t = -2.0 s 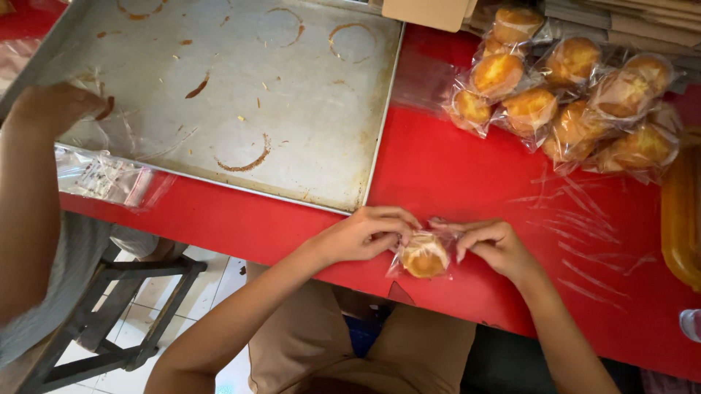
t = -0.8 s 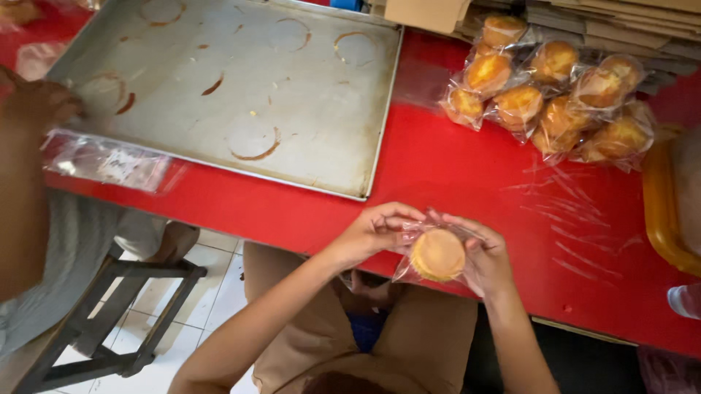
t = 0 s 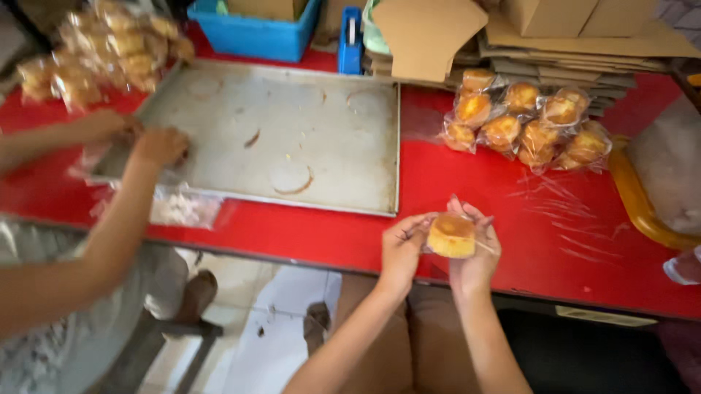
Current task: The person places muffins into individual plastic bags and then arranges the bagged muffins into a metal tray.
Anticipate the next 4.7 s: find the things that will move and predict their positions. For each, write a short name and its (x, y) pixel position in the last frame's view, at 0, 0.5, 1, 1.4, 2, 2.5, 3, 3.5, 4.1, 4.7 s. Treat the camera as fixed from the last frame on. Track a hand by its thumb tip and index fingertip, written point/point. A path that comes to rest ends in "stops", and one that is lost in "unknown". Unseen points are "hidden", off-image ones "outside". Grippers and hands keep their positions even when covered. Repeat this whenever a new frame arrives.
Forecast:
bagged muffin: (451, 235) (456, 228) (460, 200) (496, 176) (496, 149) (497, 156) (493, 166) (383, 166) (374, 188) (374, 188)
bagged muffin: (459, 136) (459, 136) (459, 136) (459, 136) (459, 136) (461, 136) (455, 142) (347, 187) (340, 184) (335, 183)
bagged muffin: (473, 108) (473, 108) (473, 108) (473, 108) (473, 108) (473, 108) (473, 108) (473, 108) (473, 108) (454, 134)
bagged muffin: (501, 132) (501, 132) (501, 132) (501, 132) (501, 132) (501, 132) (501, 132) (501, 132) (501, 132) (474, 155)
left hand: (429, 230)/(434, 219) (436, 219)/(441, 214) (431, 218)/(436, 208) (450, 216)/(453, 197) (446, 221)/(450, 204) (468, 152)/(451, 107) (465, 156)/(449, 123) (358, 209)/(337, 172) (353, 191)/(341, 158) (462, 148)/(461, 126)
right hand: (492, 223)/(467, 212) (479, 215)/(463, 206) (474, 203)/(471, 194) (498, 182)/(518, 175) (492, 172)/(496, 158) (481, 173)/(517, 151) (484, 175)/(508, 154) (378, 191)/(383, 153) (406, 188)/(403, 165) (465, 176)/(489, 147)

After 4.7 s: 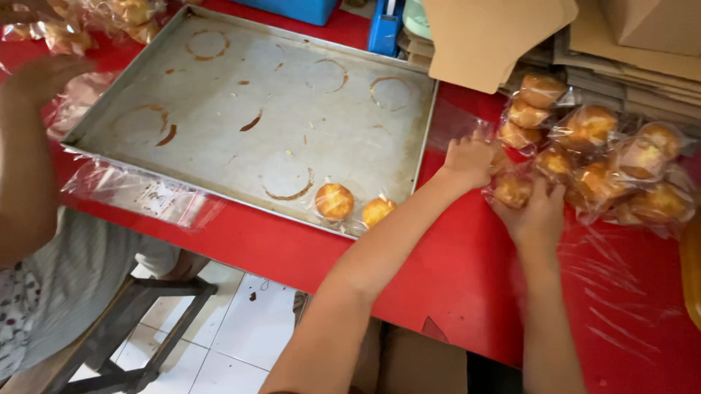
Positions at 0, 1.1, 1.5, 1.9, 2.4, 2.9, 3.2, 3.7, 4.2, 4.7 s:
bagged muffin: (493, 159) (353, 165) stops
bagged muffin: (512, 190) (389, 170) (391, 173) stops
bagged muffin: (553, 163) (553, 163) (553, 163) (560, 161) (551, 177) (357, 118) (366, 129) (362, 128) stops
bagged muffin: (639, 159) (639, 159) (639, 159) (651, 156) (632, 146) (407, 121) (404, 139) stops
bagged muffin: (598, 184) (598, 184) (598, 184) (598, 184) (598, 184) (598, 184) (598, 184) (491, 200) (564, 193) (559, 174)
bagged muffin: (660, 204) (660, 204) (660, 204) (660, 204) (660, 204) (660, 204) (660, 204) (660, 204) (660, 204) outside
left hand: (498, 179)/(504, 150) (348, 186)/(351, 163) (440, 178)/(449, 154) (600, 215)/(614, 146) (556, 196)/(579, 119) (365, 148)/(362, 91) (379, 154)/(385, 110) (373, 121)/(356, 109) (447, 138)/(434, 132) (638, 237)/(661, 192)
right hand: (494, 210)/(533, 183) (369, 194)/(375, 166) (579, 187)/(652, 171) (622, 170)/outside (605, 159)/(678, 132) (405, 129)/(427, 105) (409, 143)/(414, 130) (482, 220)/(514, 178) (563, 206)/(592, 189) (664, 195)/outside

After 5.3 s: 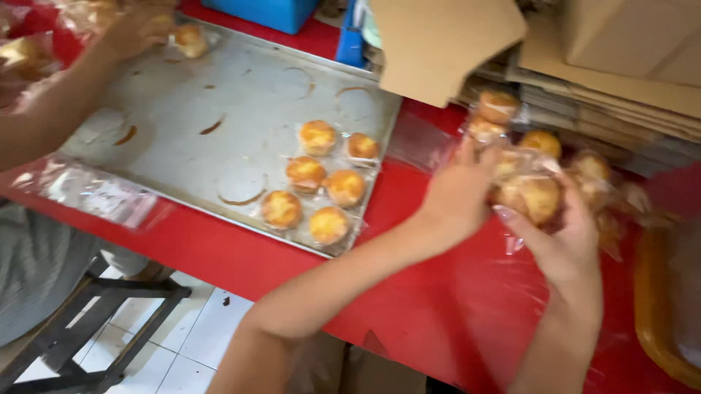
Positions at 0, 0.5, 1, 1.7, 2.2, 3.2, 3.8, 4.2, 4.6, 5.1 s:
bagged muffin: (502, 164) (303, 82) (328, 99) (331, 108) stops
bagged muffin: (530, 199) (354, 107) (368, 110) (368, 121) stops
bagged muffin: (510, 181) (510, 181) (510, 181) (510, 181) (518, 183) (293, 69) (352, 72) (347, 79) stops
bagged muffin: (600, 171) (600, 171) (600, 171) (579, 190) (593, 189) (347, 96) (376, 80) (376, 93) (377, 95) (378, 98)
left hand: (483, 203)/(501, 146) (320, 114)/(306, 75) (332, 111)/(338, 86) (476, 156)/(479, 145) (522, 212)/(526, 164) (312, 87)/(284, 50) (355, 74)/(343, 58) (349, 89)/(342, 73) (341, 104)/(330, 94) (529, 222)/(563, 198)
right hand: (505, 218)/(543, 174) (330, 124)/(360, 91) (356, 135)/(363, 100) (561, 205)/(608, 183) (568, 202)/(644, 180) (321, 107)/(350, 75) (359, 83)/(371, 72) (374, 95)/(374, 98) (384, 159)/(392, 136) (576, 228)/(609, 209)

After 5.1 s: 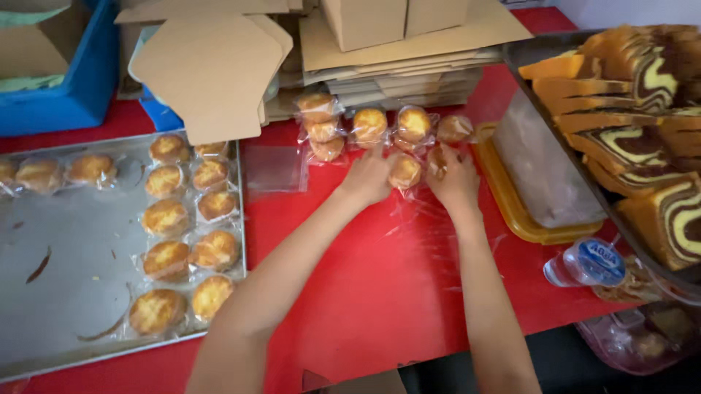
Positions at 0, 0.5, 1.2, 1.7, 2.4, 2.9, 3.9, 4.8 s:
bagged muffin: (404, 171) (414, 170) (406, 165) (149, 219) (87, 323) stops
bagged muffin: (440, 162) (440, 161) (450, 162) (306, 169) (113, 265) (106, 271) stops
bagged muffin: (453, 128) (453, 128) (453, 128) (453, 128) (453, 128) (453, 128) (443, 143) (480, 178)
left hand: (389, 190)/(403, 157) (416, 191)/(423, 153) (394, 180)/(420, 139) (178, 242)/(153, 222) (115, 336)/(66, 337) (94, 333)/(35, 335) (435, 120)/(433, 112) (403, 147)/(414, 123)
right hand: (427, 174)/(441, 147) (428, 171)/(442, 147) (445, 182)/(463, 152) (298, 196)/(317, 154) (124, 291)/(94, 269) (176, 262)/(152, 243) (433, 156)/(443, 130) (477, 201)/(492, 165)

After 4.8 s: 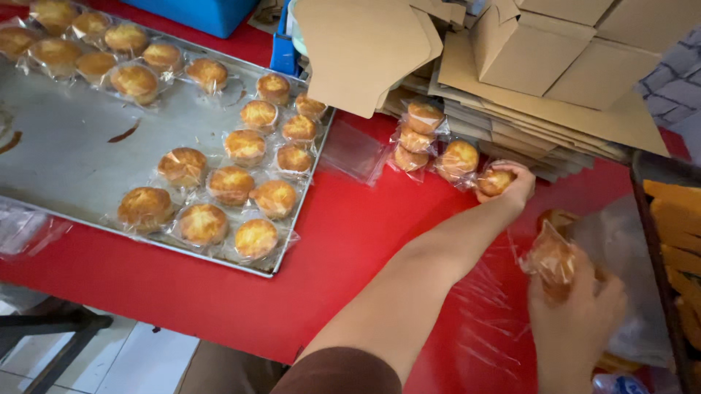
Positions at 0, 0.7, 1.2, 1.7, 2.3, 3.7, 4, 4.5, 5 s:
bagged muffin: (495, 181) (318, 242) (121, 311) (165, 271) (257, 135) (249, 97) (233, 54) (227, 63) (236, 79)
bagged muffin: (553, 260) (396, 176) (208, 127) (206, 136) stops
left hand: (478, 191)/(501, 175) (269, 205)/(282, 197) (116, 345)/(97, 283) (153, 303)/(141, 256) (240, 167)/(248, 88) (234, 147)/(220, 94) (217, 139)/(228, 113) (215, 142)/(234, 127) (255, 142)/(229, 116)
right hand: (541, 281)/(579, 255) (378, 206)/(415, 161) (195, 146)/(185, 115) (197, 159)/(195, 130) (239, 159)/(249, 105) (245, 111)/(273, 74) (219, 55)/(244, 27) (211, 61)/(223, 35) (221, 78)/(213, 58)

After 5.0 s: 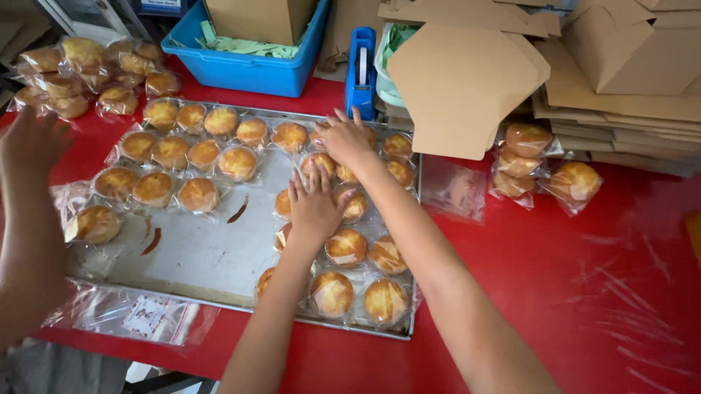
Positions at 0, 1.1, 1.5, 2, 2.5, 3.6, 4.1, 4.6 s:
bagged muffin: (575, 182) (580, 184) (643, 193) (577, 181) (578, 186) (595, 250) (590, 347) (574, 373)
bagged muffin: hidden hidden (576, 187) hidden hidden (553, 245) (552, 334) (539, 347)
bagged muffin: (527, 139) (527, 139) (527, 139) (535, 146) (533, 149) (533, 342) stops
bagged muffin: (518, 163) (518, 163) (518, 163) (526, 167) (517, 168) (495, 292) (483, 320) (414, 381)
left hand: (356, 197)/(324, 174) (468, 242)/(444, 239) (550, 216)/(503, 147) (557, 185)/(510, 138) (542, 184)/(505, 149) (521, 337)/(489, 286) (506, 365)/(473, 318) outside/(408, 378)
right hand: (313, 140)/(302, 123) (545, 212)/(604, 166) (599, 201)/(667, 173) (555, 207)/(594, 163) (563, 206)/(594, 171) (562, 275)/(601, 237) (553, 361)/(604, 329) (536, 376)/(599, 357)

